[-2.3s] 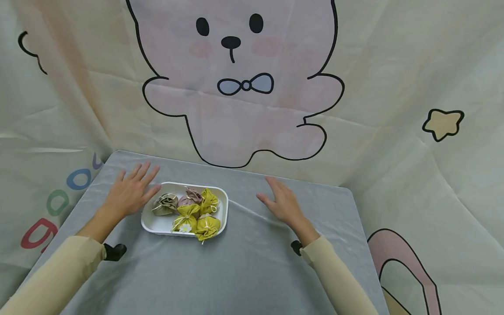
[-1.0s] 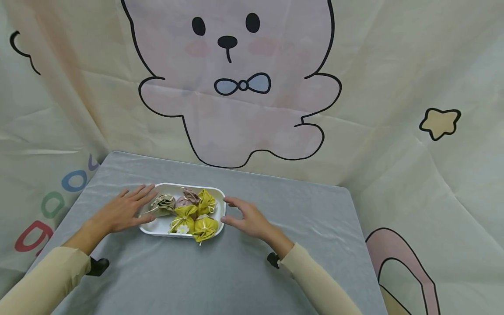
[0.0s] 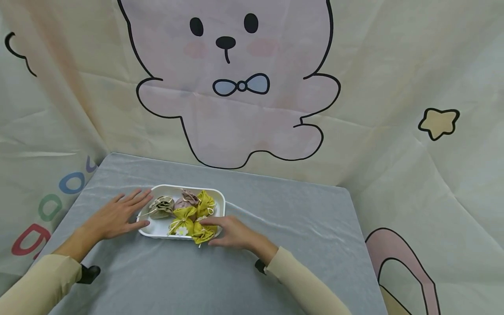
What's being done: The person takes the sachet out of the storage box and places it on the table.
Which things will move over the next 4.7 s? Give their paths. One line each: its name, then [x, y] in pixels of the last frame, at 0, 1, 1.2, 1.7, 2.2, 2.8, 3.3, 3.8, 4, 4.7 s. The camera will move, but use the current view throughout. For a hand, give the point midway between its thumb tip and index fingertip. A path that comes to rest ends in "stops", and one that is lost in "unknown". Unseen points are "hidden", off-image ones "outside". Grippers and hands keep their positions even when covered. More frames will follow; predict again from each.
yellow drawstring sachet: [203, 232] [201, 229] [201, 228] [204, 227] [208, 220] [226, 207] [250, 207] [263, 207] stops
right hand: [206, 235] [204, 231] [203, 229] [205, 223] [211, 214] [230, 199] [255, 199] [268, 200] [270, 200] [273, 198]

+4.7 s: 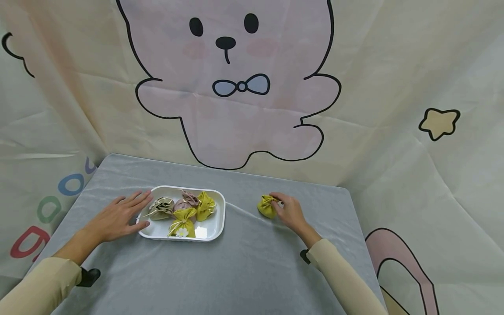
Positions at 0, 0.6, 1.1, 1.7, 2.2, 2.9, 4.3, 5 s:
right hand: [274, 199] [263, 197] [241, 191] [221, 197] [213, 201] [205, 202] stops

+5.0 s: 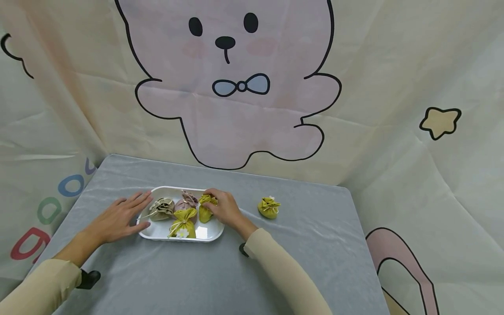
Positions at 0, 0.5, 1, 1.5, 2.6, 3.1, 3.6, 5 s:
yellow drawstring sachet: [206, 208] [209, 206] [210, 203] [215, 196] [242, 193] [247, 195] stops
right hand: [204, 201] [209, 196] [211, 194] [217, 186] [245, 182] [251, 186] [252, 191] [217, 200]

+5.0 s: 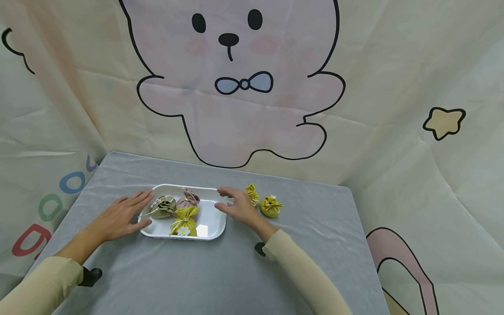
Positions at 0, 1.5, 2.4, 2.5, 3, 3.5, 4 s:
right hand: [219, 199] [194, 212] [180, 216] [179, 218] stops

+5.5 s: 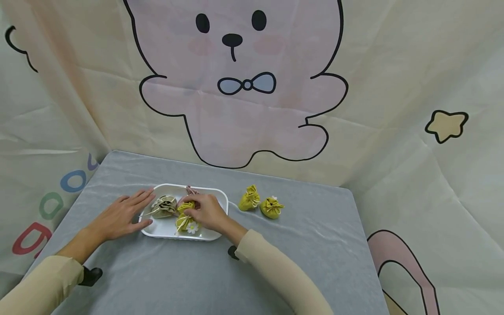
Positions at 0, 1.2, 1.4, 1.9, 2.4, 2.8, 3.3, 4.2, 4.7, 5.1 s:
yellow drawstring sachet: [187, 219] [216, 201] [225, 200] [244, 204] [248, 212] [249, 214] [249, 215] [247, 211] stops
right hand: [183, 210] [217, 190] [225, 188] [244, 192] [248, 201] [250, 205] [250, 204] [232, 192] [215, 191] [206, 192]

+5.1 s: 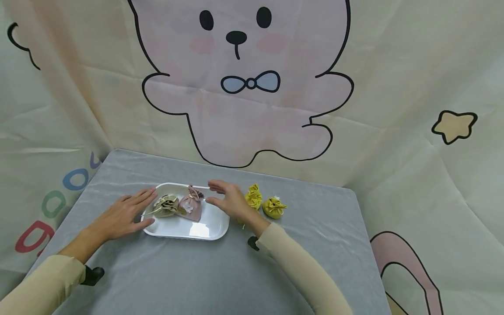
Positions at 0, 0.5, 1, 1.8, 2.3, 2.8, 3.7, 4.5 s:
right hand: [208, 192] [203, 192] [199, 192] [197, 193] [197, 194] [197, 194] [201, 193] [206, 190]

